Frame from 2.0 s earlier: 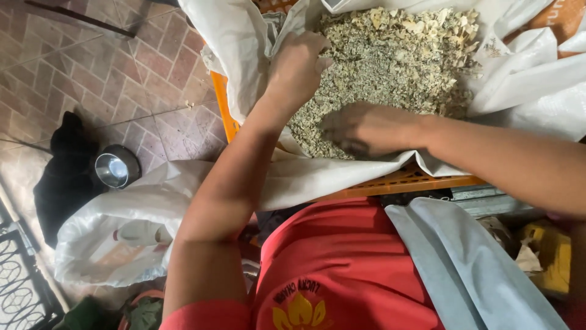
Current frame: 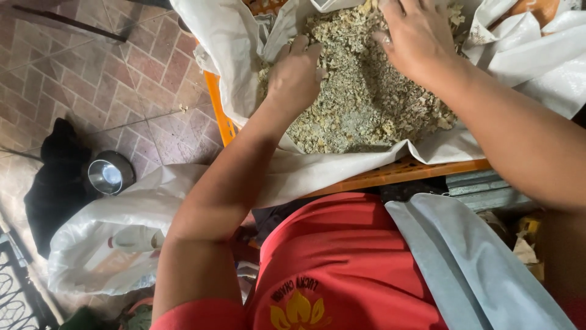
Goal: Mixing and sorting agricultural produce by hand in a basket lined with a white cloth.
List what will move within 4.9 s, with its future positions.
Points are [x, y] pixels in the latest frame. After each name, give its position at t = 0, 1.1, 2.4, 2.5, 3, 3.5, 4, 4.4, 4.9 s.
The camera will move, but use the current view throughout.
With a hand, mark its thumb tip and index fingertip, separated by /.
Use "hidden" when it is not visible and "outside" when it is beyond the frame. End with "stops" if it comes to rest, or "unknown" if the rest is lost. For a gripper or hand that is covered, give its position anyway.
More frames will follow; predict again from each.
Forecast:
left hand: [317, 70]/[316, 51] [322, 80]/[342, 73] [318, 74]/[336, 74] [315, 77]/[333, 68] [320, 94]/[335, 61] [323, 88]/[322, 71] [331, 94]/[330, 72] [325, 80]/[337, 46] [341, 66]/[329, 55]
right hand: [380, 44]/[385, 9] [391, 39]/[370, 37] [383, 57]/[365, 43] [384, 57]/[361, 36] [378, 67]/[363, 56] [379, 71]/[365, 63] [366, 86]/[360, 71] [349, 70]/[353, 46] [351, 51]/[359, 55]

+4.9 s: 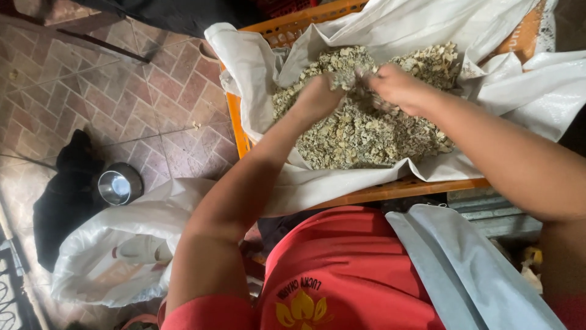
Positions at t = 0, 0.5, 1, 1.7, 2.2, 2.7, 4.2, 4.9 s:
left hand: [349, 95]/[338, 85] [344, 80]/[342, 80] [306, 90]/[328, 55] [326, 109]/[339, 64] [348, 118]/[345, 79] [349, 152]/[344, 94] [319, 98]/[331, 84] [302, 104]/[325, 68]
right hand: [358, 83]/[365, 86] [358, 78]/[364, 71] [377, 77]/[363, 56] [384, 95]/[361, 71] [374, 90]/[361, 79] [377, 141]/[353, 92] [395, 88]/[371, 69] [427, 74]/[415, 60]

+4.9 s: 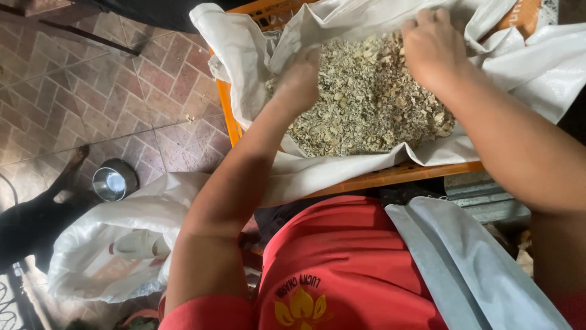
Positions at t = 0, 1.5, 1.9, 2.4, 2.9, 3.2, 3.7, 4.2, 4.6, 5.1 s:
pile of dried pale produce flakes: [363, 96] [356, 98] [355, 93] [354, 99] [356, 92] [358, 89] [351, 90] [348, 94] [350, 92] [353, 96]
left hand: [295, 88]/[318, 50] [318, 112]/[316, 94] [322, 111]/[322, 100] [318, 115]/[312, 119] [301, 80]/[302, 70] [282, 86]/[286, 91] [308, 125]/[304, 128] [331, 123]/[327, 127] [331, 112]/[327, 114] [319, 103]/[313, 90]
right hand: [424, 53]/[412, 39] [376, 99]/[375, 94] [376, 99]/[377, 103] [384, 91]/[380, 95] [396, 78]/[381, 58] [412, 82]/[426, 86] [382, 116]/[389, 109] [366, 111]/[372, 109] [366, 101]/[372, 105] [379, 93]/[385, 80]

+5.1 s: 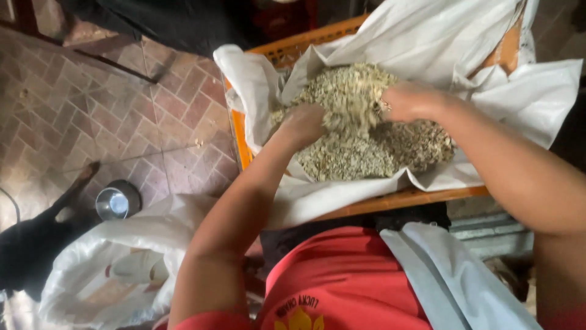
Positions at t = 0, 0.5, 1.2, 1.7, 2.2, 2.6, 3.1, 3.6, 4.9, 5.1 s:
left hand: [326, 131]/[321, 119] [325, 118]/[322, 106] [329, 101]/[331, 97] [322, 96]/[329, 94] [327, 107]/[321, 77] [333, 142]/[350, 86] [318, 117]/[338, 85] [339, 109]/[332, 90] [291, 112]/[299, 115] [292, 132]/[293, 136]
right hand: [382, 124]/[387, 112] [369, 95]/[383, 104] [363, 94]/[371, 107] [371, 95]/[365, 93] [371, 86]/[375, 74] [387, 133]/[363, 93] [392, 107]/[372, 83] [391, 106]/[373, 80] [428, 100]/[437, 106] [426, 110]/[433, 119]

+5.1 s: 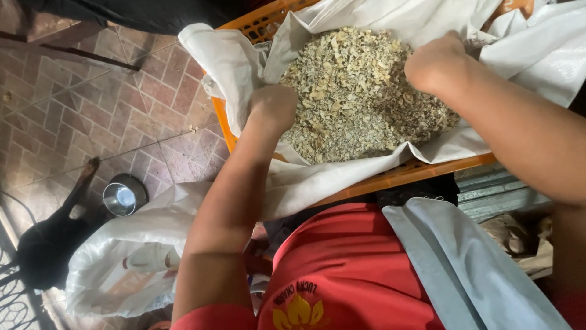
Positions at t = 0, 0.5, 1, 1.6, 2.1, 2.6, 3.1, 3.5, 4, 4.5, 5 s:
pile of dried pale produce flakes: [359, 95] [352, 94] [348, 94] [348, 92] [347, 93] [348, 100] [349, 100] [357, 99] [345, 98] stops
left hand: [282, 112]/[284, 116] [309, 143]/[308, 143] [320, 162]/[318, 160] [336, 165]/[330, 163] [336, 142]/[325, 142] [326, 110]/[326, 89] [333, 98]/[330, 64] [337, 86]/[322, 43] [348, 134]/[329, 49] [347, 132]/[330, 47] [330, 122]/[335, 44]
right hand: [428, 71]/[437, 81] [400, 141]/[422, 122] [399, 150]/[409, 138] [385, 158]/[393, 146] [378, 137]/[394, 126] [378, 76]/[358, 69] [377, 53]/[354, 47] [346, 73]/[343, 37] [366, 124]/[338, 56] [363, 124]/[341, 57] [379, 103]/[344, 59]

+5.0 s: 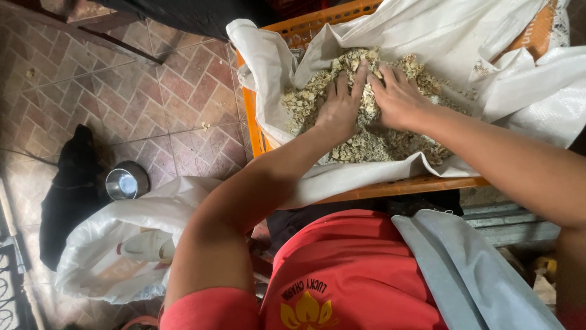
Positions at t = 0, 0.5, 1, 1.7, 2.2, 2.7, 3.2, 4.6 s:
left hand: [348, 130]/[363, 58] [337, 107]/[355, 71] [331, 101]/[350, 80] [335, 100]/[348, 80] [335, 100]/[347, 81] [336, 101]/[347, 82] [324, 98]/[348, 77] [352, 125]/[354, 71]
right hand: [397, 117]/[369, 73] [407, 95]/[376, 73] [412, 89]/[380, 77] [409, 91]/[378, 81] [408, 92]/[378, 82] [409, 93]/[381, 83] [410, 87]/[381, 68] [389, 104]/[369, 82]

